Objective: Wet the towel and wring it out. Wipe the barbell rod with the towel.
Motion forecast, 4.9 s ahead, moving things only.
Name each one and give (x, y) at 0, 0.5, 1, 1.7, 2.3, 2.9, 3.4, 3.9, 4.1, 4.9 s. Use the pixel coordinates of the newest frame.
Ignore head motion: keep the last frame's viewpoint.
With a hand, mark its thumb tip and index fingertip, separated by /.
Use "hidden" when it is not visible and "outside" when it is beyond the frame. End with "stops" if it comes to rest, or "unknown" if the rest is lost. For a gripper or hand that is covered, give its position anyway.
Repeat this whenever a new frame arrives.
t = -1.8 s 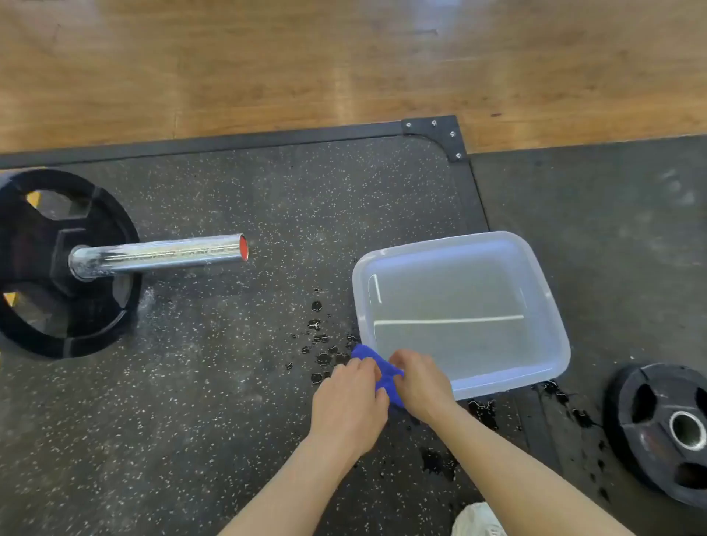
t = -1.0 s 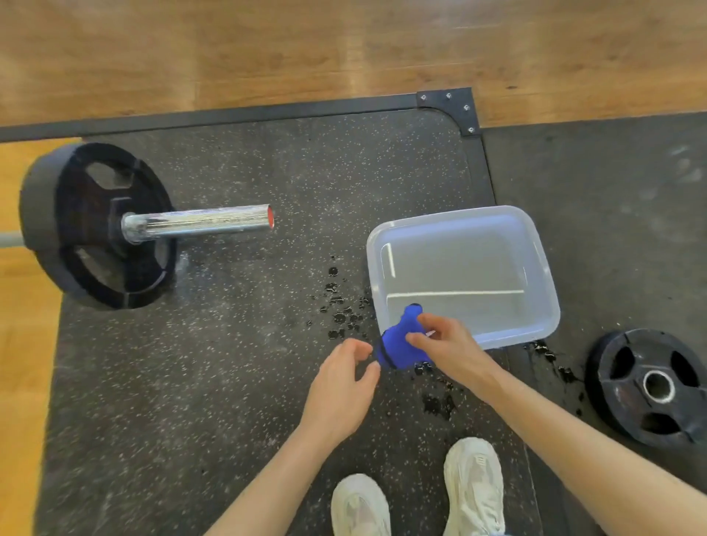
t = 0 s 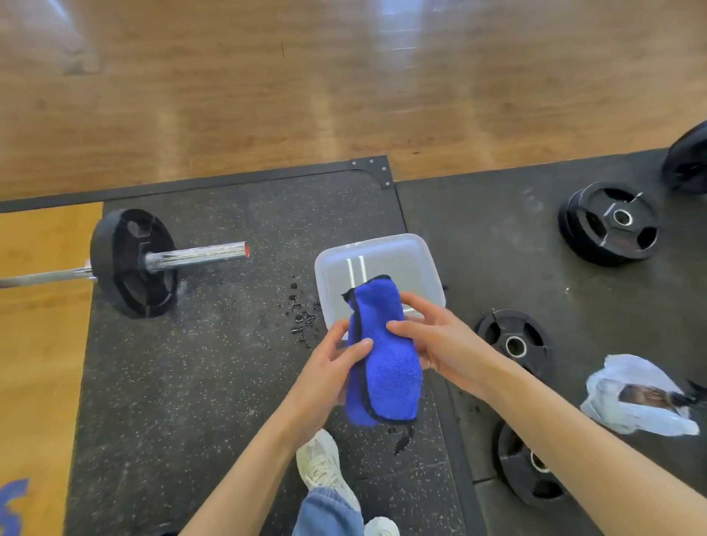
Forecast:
blue towel: (383, 351) (377, 419) outside outside outside outside outside outside outside outside
left hand: (373, 341)/(379, 325) (354, 413)/(360, 374) (170, 522)/outside outside outside outside outside outside outside outside
right hand: (386, 324)/(372, 298) (391, 409)/(366, 373) (286, 498)/outside outside outside outside outside outside outside outside

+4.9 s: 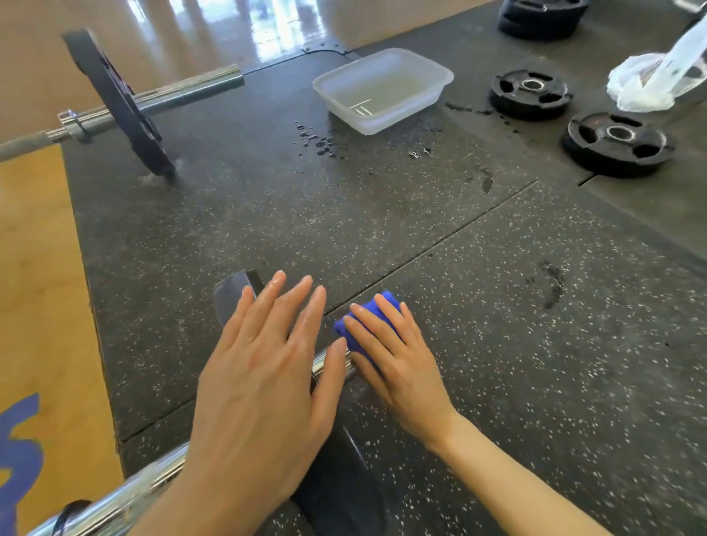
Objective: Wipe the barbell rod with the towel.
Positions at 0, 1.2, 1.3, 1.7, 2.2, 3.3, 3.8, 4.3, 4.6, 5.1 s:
blue towel: (368, 319) (368, 314) (367, 316) (378, 310) (362, 288) (356, 267) (351, 270) (332, 240) (334, 240) (302, 229)
steel barbell with black plate: (204, 448) (224, 429) (226, 434) (231, 427) (220, 408) (219, 371) (197, 369) (209, 330) (209, 326) (184, 322)
left hand: (338, 342)/(314, 299) (329, 325)/(304, 271) (327, 334)/(297, 276) (321, 342)/(293, 277) (271, 260)/(258, 212) (285, 272)/(253, 221) (270, 279)/(237, 222) (234, 219)/(210, 168) (232, 213)/(214, 170) (195, 176)/(191, 158)
right hand: (354, 344)/(350, 312) (356, 314)/(354, 290) (347, 332)/(343, 305) (369, 326)/(364, 295) (350, 304)/(346, 273) (344, 286)/(347, 251) (338, 288)/(336, 257) (321, 252)/(325, 222) (321, 253)/(326, 224) (295, 247)/(289, 217)

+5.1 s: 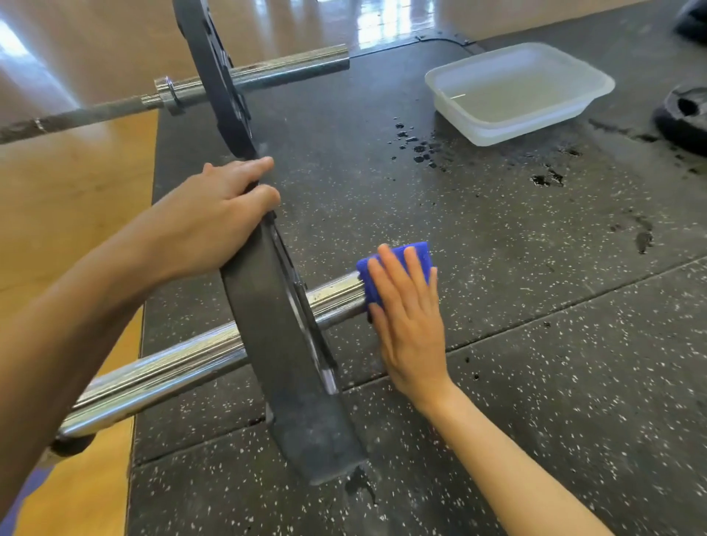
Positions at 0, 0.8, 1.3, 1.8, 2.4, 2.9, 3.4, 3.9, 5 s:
blue towel: (394, 272) (373, 257) (357, 254) (356, 272) (366, 279) (371, 320) (383, 363) (388, 345) (440, 460)
steel barbell with black plate: (226, 348) (188, 328) (189, 334) (198, 345) (220, 397) (183, 481) outside (186, 533) hidden
left hand: (275, 187)/(275, 155) (311, 264)/(273, 185) (307, 270)/(274, 188) (306, 309)/(278, 214) (371, 442)/(326, 319) (316, 381)/(259, 269) (368, 508)/(285, 373) (310, 335)/(263, 234) unknown
right hand: (380, 294)/(381, 252) (358, 282)/(359, 243) (335, 286)/(327, 247) (337, 323)/(323, 276) (317, 306)/(319, 297) (355, 344)/(344, 319) (374, 413)/(351, 374) (356, 357)/(359, 369) (414, 491)/(401, 467)

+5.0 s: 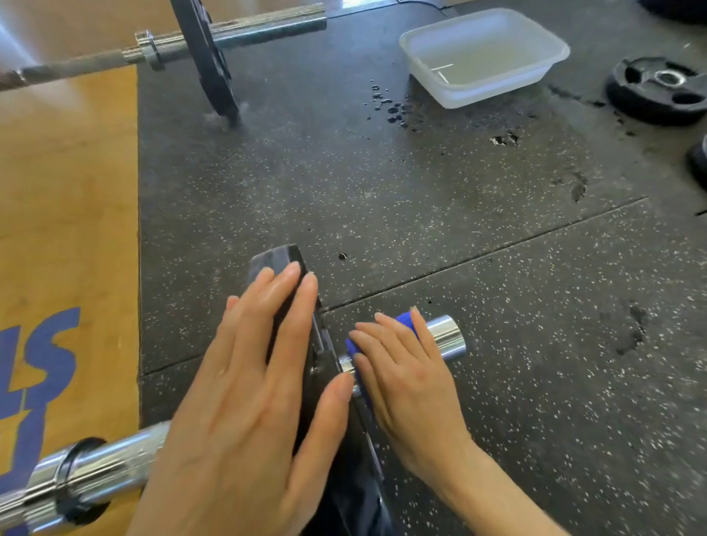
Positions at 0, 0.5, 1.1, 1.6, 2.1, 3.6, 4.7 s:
blue towel: (384, 332) (374, 422) (389, 424) (391, 408) (393, 394) (418, 316) (300, 475)
steel barbell with black plate: hidden (222, 471) outside outside outside (239, 418) (207, 439)
right hand: (363, 347)/(357, 342) (367, 369)/(366, 381) (377, 409)/(363, 398) (360, 375)/(368, 390) (390, 365)/(403, 386) (413, 329)/(405, 288) (295, 487)/(250, 405)

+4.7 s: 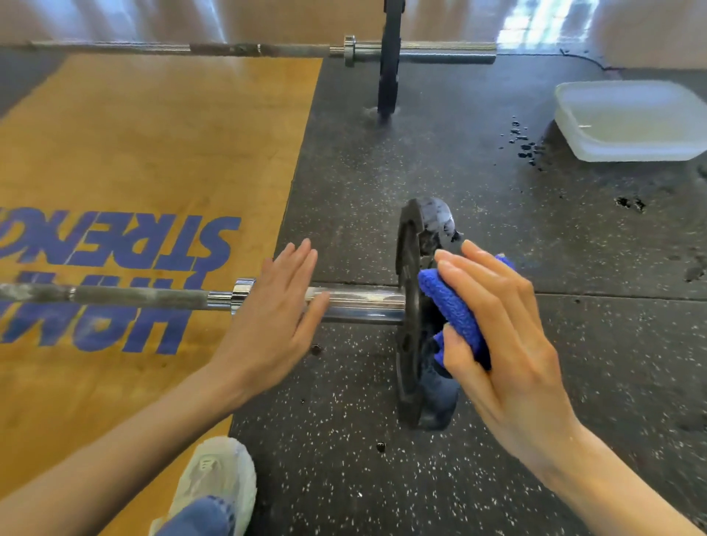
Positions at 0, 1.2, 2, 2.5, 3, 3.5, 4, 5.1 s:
blue towel: (458, 307) (369, 315) (372, 293) (367, 292) (362, 291) (375, 274) (371, 273) (370, 242)
steel barbell with black plate: (359, 305) (314, 296) (317, 298) (314, 299) (315, 295) (318, 290) (321, 272) (317, 245)
left hand: (326, 292)/(314, 246) (267, 303)/(284, 262) (281, 296)/(278, 254) (280, 299)/(272, 257) (283, 294)/(274, 254) (287, 285)/(277, 247) (292, 262)/(280, 231) (288, 226)/(286, 203)
right hand: (452, 313)/(445, 262) (351, 328)/(361, 294) (353, 295)/(366, 277) (352, 294)/(367, 272) (349, 292)/(361, 274) (360, 272)/(368, 261) (348, 276)/(364, 250) (355, 242)/(368, 224)

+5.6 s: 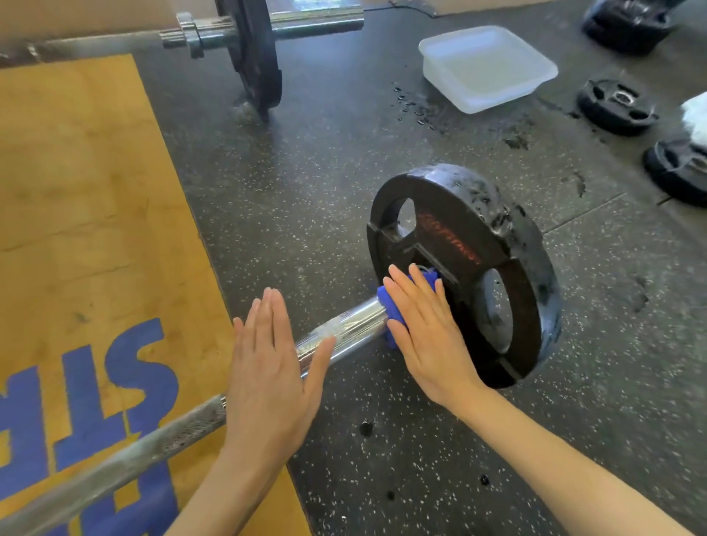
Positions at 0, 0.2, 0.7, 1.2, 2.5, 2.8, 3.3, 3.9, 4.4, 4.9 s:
blue towel: (404, 298) (397, 283) (397, 279) (396, 277) (356, 234) (341, 208) (333, 200) (324, 194) hidden hidden
steel barbell with black plate: (353, 327) (349, 328) (348, 324) (338, 305) (306, 248) (296, 240) (286, 224) (283, 232) (290, 251) (315, 278)
left hand: (330, 339)/(275, 291) (327, 345)/(269, 289) (327, 353)/(258, 308) (309, 314)/(245, 277) (281, 261)/(213, 233) (273, 244)/(209, 219) (257, 220)/(202, 207) (264, 233)/(202, 215) (281, 258)/(214, 241) (308, 306)/(232, 271)
right hand: (392, 311)/(388, 271) (384, 296)/(377, 269) (388, 289)/(377, 264) (380, 295)/(380, 257) (344, 245)/(355, 209) (331, 216)/(332, 188) (322, 207)/(323, 180) (316, 200)/(308, 195) (317, 201)/(327, 224) (336, 226)/(346, 241)

